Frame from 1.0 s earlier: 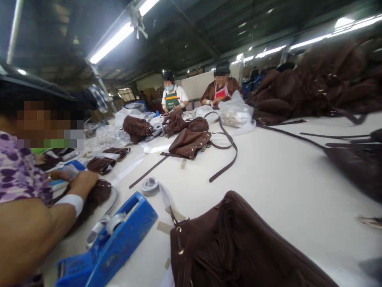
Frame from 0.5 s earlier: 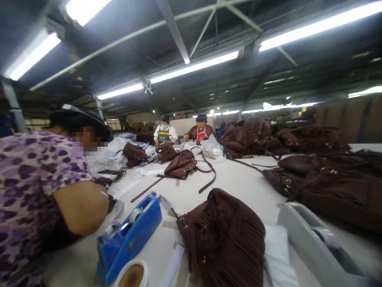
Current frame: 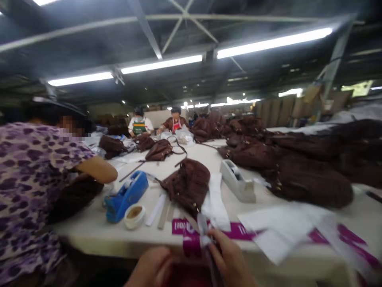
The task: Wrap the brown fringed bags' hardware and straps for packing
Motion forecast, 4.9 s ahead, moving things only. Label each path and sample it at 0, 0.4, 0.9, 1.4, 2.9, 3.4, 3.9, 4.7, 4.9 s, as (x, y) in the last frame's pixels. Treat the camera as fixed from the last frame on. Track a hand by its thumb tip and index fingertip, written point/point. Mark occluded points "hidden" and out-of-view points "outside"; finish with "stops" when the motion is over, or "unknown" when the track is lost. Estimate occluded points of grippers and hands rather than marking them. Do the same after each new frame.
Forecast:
plastic-sleeved brown bag strap: hidden (208, 252) (207, 258) (209, 246) (198, 245) (198, 245) (198, 245) (220, 286) (222, 271)

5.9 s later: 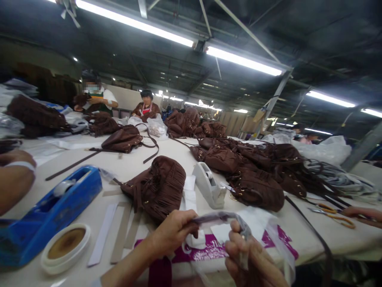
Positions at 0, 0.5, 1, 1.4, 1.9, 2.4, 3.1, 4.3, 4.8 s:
plastic-sleeved brown bag strap: (222, 216) (194, 197) (183, 201) (182, 201) (183, 202) (193, 214) (188, 230) (176, 186) (178, 189)
cardboard strip: (158, 241) (158, 241) (158, 241) (158, 241) (158, 241) (158, 241) (158, 241) (181, 213) (192, 212)
left hand: (198, 228)/(196, 238) (186, 216)/(193, 216) (173, 210)/(183, 207) (178, 204)/(182, 206) (184, 204)/(184, 206) (187, 211)/(190, 215) (186, 223)/(191, 227) (172, 185)/(178, 188) (176, 187)/(181, 189)
right hand: (237, 235)/(228, 223) (197, 197)/(190, 187) (186, 205)/(175, 199) (188, 204)/(173, 202) (187, 206)/(175, 202) (202, 196)/(195, 211) (190, 222)/(193, 230) (185, 232)/(174, 222) (195, 216)/(194, 221)

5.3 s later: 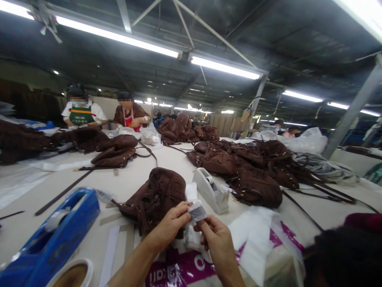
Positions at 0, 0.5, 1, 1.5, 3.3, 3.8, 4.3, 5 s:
plastic-sleeved brown bag strap: (196, 212) (199, 213) (200, 213) (197, 215) (204, 227) (201, 222) (199, 229) (198, 238)
cardboard strip: (201, 226) (200, 222) (195, 209) (192, 209) (204, 217) (200, 214) (197, 223) (200, 234)
left hand: (195, 216)/(200, 218) (196, 219)/(201, 223) (196, 219)/(196, 221) (199, 216)/(190, 208) (202, 231)/(205, 232) (200, 230)/(203, 230) unknown
right hand: (197, 217)/(197, 225) (197, 216)/(198, 218) (200, 214)/(203, 214) (199, 214)/(204, 215) (207, 225)/(201, 227) (202, 221)/(201, 208) (205, 222)/(201, 229) (208, 237)/(201, 242)

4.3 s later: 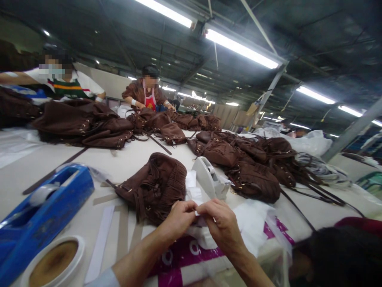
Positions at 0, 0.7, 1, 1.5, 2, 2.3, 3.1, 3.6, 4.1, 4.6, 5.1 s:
plastic-sleeved brown bag strap: (198, 217) (196, 225) (196, 225) (194, 217) (195, 210) (198, 212) (199, 208) (200, 207) (198, 204) stops
cardboard strip: (198, 211) (199, 222) (199, 225) (196, 212) (194, 206) (196, 207) (197, 207) (197, 207) (195, 204) (194, 203) (193, 201)
piece of clear tape: hidden hidden hidden hidden hidden hidden hidden hidden (227, 185) (199, 206) (198, 205)
right hand: (205, 211)/(200, 217) (207, 226)/(200, 230) (205, 231)/(196, 233) (202, 224)/(193, 221) (201, 216)/(193, 215) (202, 219)/(197, 221) (214, 198)/(207, 198) (216, 173)/(217, 173) (226, 187)/(227, 190) (199, 211)/(204, 220) (199, 209)/(202, 217)

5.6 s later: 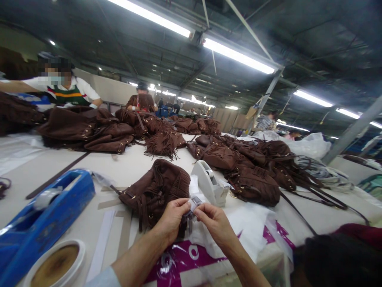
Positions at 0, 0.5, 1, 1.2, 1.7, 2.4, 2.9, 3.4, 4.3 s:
plastic-sleeved brown bag strap: (195, 206) (197, 205) (195, 207) (194, 207) (198, 210) (204, 222) (211, 227) (195, 208) (195, 207)
cardboard strip: (192, 205) (194, 206) (193, 207) (192, 208) (196, 211) (204, 223) (210, 232) (194, 205) (193, 204)
left hand: (197, 204)/(197, 205) (199, 206)/(198, 208) (198, 206)/(197, 208) (198, 207)/(196, 209) (200, 211)/(199, 212) (194, 222)/(202, 216) (203, 240)/(213, 230) (195, 205)/(193, 204) (195, 203)/(193, 200)
right hand: (194, 210)/(197, 220) (196, 212)/(200, 217) (198, 211)/(206, 214) (196, 213)/(196, 217) (195, 214)/(193, 219) (207, 227)/(204, 225) (211, 236)/(209, 227) (200, 213)/(195, 218) (199, 208)/(198, 219)

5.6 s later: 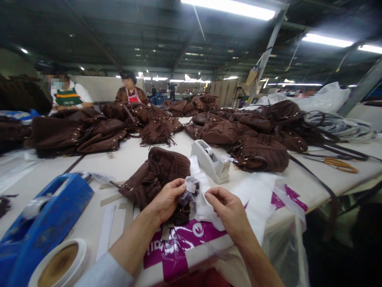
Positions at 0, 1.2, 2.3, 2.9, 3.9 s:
plastic-sleeved brown bag strap: (191, 188) (189, 190) (200, 196) (201, 197) (203, 198)
cardboard strip: (190, 187) (185, 187) (197, 195) (199, 198) (203, 197)
left hand: (192, 186)/(189, 186) (195, 187)/(189, 189) (202, 199)/(204, 192) (196, 189)/(198, 194) (197, 198)/(205, 202)
right hand: (205, 194)/(206, 199) (219, 191)/(215, 191) (199, 198)/(203, 208) (203, 199)/(204, 209) (205, 194)/(207, 210)

